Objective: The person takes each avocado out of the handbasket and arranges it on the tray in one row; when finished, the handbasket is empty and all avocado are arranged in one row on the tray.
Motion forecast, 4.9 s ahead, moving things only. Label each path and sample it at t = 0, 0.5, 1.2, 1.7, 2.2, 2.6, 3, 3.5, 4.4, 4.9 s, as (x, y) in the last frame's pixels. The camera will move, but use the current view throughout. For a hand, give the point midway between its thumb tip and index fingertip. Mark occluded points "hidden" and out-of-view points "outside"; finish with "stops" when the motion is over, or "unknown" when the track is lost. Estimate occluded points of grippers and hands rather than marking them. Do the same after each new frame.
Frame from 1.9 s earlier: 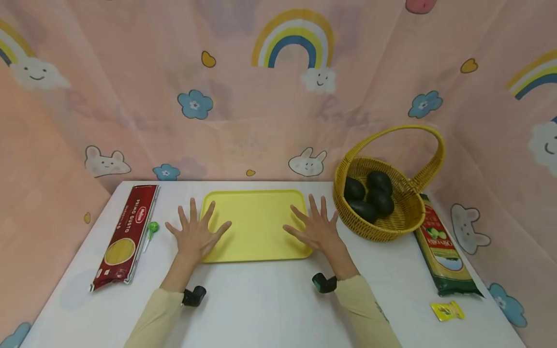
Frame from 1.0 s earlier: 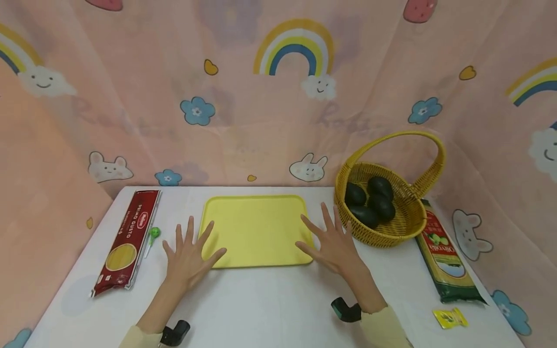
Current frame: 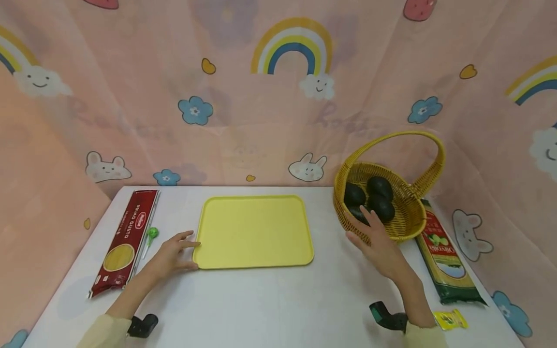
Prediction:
right hand: (353, 222) (383, 211) (397, 200) (387, 202) (384, 202) (387, 201) (394, 198) (400, 196) (401, 203) (398, 208)

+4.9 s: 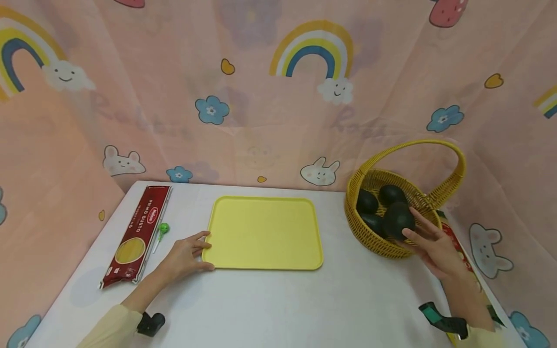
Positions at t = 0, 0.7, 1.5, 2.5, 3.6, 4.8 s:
dark green avocado: (399, 221) (367, 222) (307, 219) (248, 208) (222, 201) (222, 201)
right hand: (413, 218) (382, 219) (321, 215) (260, 204) (235, 197) (254, 200)

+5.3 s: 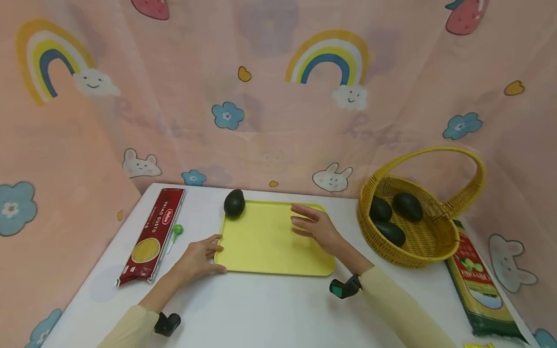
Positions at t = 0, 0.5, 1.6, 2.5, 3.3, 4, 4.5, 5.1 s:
dark green avocado: (389, 233) (389, 233) (389, 233) (388, 230) (398, 231) (402, 222) (408, 224) (392, 224)
right hand: (302, 212) (363, 224) (398, 225) (397, 226) (408, 224) (414, 217) (421, 217) (406, 221)

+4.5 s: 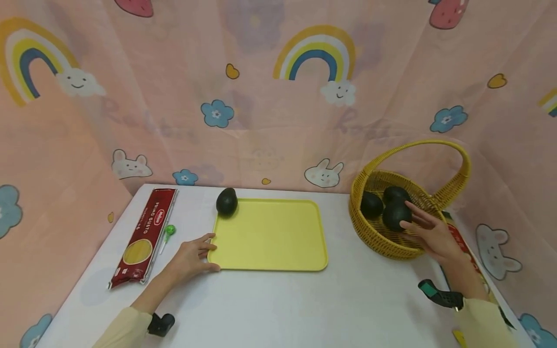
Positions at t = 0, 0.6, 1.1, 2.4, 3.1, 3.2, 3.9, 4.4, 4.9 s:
dark green avocado: (397, 217) (381, 218) (353, 218) (271, 200) (263, 203) (260, 203) (253, 202) stops
right hand: (410, 210) (395, 214) (365, 215) (284, 197) (275, 200) (273, 199) (266, 198) stops

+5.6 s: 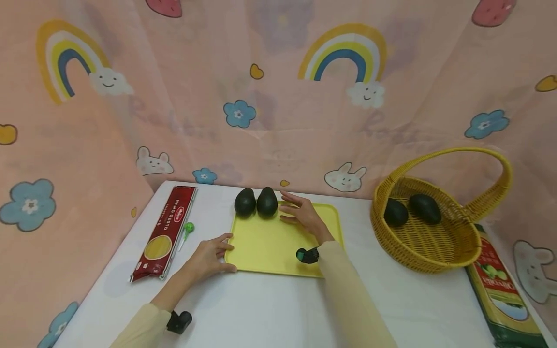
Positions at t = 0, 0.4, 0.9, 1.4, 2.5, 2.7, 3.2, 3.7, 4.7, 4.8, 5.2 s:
dark green avocado: (395, 213) (395, 213) (395, 213) (395, 213) (395, 213) (395, 213) (393, 214) (395, 214) (403, 220) (403, 220) (407, 221)
right hand: (289, 199) (299, 204) (318, 220) (354, 229) (411, 205) (407, 204) (400, 208) (405, 208) (416, 214) (417, 215) (420, 216)

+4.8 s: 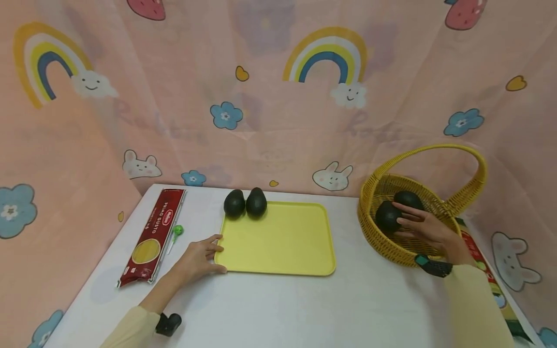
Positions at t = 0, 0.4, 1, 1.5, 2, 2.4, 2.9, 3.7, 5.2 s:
dark green avocado: (388, 217) (391, 217) (392, 219) (387, 223) (368, 231) (350, 231) (329, 226) (311, 216) (281, 205)
right hand: (401, 211) (404, 212) (405, 214) (402, 221) (384, 229) (364, 229) (342, 223) (324, 212) (293, 201)

